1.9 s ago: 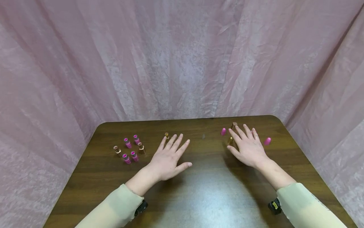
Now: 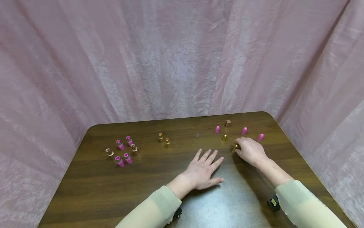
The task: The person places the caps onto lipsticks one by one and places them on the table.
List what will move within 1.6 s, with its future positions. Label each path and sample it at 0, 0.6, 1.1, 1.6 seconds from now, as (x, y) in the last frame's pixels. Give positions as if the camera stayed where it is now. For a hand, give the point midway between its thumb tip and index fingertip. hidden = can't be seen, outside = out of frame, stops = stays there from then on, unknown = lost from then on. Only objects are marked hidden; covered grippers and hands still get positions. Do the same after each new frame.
left hand: (221, 167) (200, 156) (169, 147) (165, 144)
right hand: (233, 147) (229, 144) (223, 144) (219, 144)

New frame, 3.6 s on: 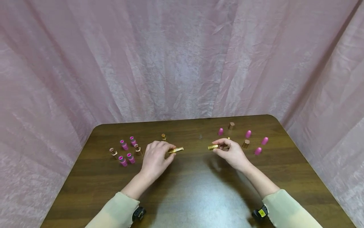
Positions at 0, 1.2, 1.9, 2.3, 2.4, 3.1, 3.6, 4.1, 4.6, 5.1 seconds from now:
gold lipstick cap: (213, 147) (197, 149) (195, 150) (194, 151) (194, 151) (193, 152) (194, 152) (194, 153) (193, 151) (192, 151)
gold lipstick tube: (176, 150) (183, 151) (183, 152) (184, 152) (184, 152) (184, 152) (185, 153) (185, 154) (186, 154) (188, 155)
left hand: (173, 151) (180, 151) (181, 152) (182, 151) (183, 152) (183, 152) (184, 152) (185, 154) stops
right hand: (211, 147) (197, 149) (194, 151) stops

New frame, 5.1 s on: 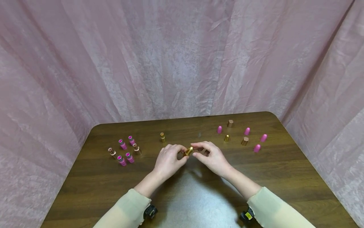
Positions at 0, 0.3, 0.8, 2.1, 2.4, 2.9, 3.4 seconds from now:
gold lipstick cap: (191, 149) (191, 148) (196, 139) (202, 131) stops
gold lipstick tube: (187, 153) (187, 152) (194, 143) (201, 136) stops
left hand: (185, 154) (187, 152) (193, 144) (200, 136) (200, 135) (197, 131) (196, 136)
right hand: (191, 149) (200, 148) (215, 147) (226, 150) (225, 150) (226, 149) (226, 147)

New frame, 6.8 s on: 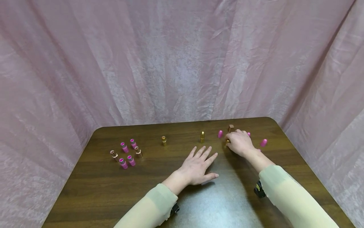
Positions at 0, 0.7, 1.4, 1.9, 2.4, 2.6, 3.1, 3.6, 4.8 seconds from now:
gold lipstick cap: (227, 142) (221, 146) (193, 151) (194, 152) (195, 152) (195, 152) (199, 151) (207, 149) (201, 153)
gold lipstick tube: (164, 141) (164, 141) (164, 141) (164, 140) (164, 140) (164, 140) (166, 140) (173, 144) (186, 155)
left hand: (215, 163) (181, 151) (159, 139) (163, 141) (163, 141) (163, 141) (165, 141) (172, 145) (183, 156)
right hand: (224, 142) (217, 147) (191, 152) (192, 152) (192, 152) (193, 153) (196, 151) (204, 149) (200, 153)

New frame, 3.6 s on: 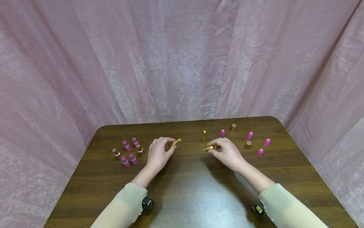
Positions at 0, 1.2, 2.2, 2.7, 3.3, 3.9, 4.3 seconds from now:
gold lipstick cap: (209, 148) (202, 152) (196, 154) (196, 155) (194, 153) (190, 150) (189, 143)
gold lipstick tube: (175, 143) (187, 154) (187, 155) (187, 155) (188, 155) (186, 154) (188, 147)
left hand: (174, 144) (184, 155) (186, 155) (187, 155) (188, 157) (185, 155) (187, 148)
right hand: (206, 148) (201, 153) (195, 154) (195, 155) (192, 153) (195, 152) (205, 153)

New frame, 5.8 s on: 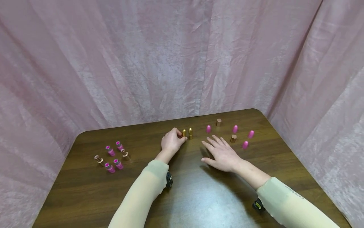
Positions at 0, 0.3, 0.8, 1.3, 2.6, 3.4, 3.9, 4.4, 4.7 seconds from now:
left hand: (182, 137) (181, 137) (183, 136) (178, 128) (203, 160) (221, 158) unknown

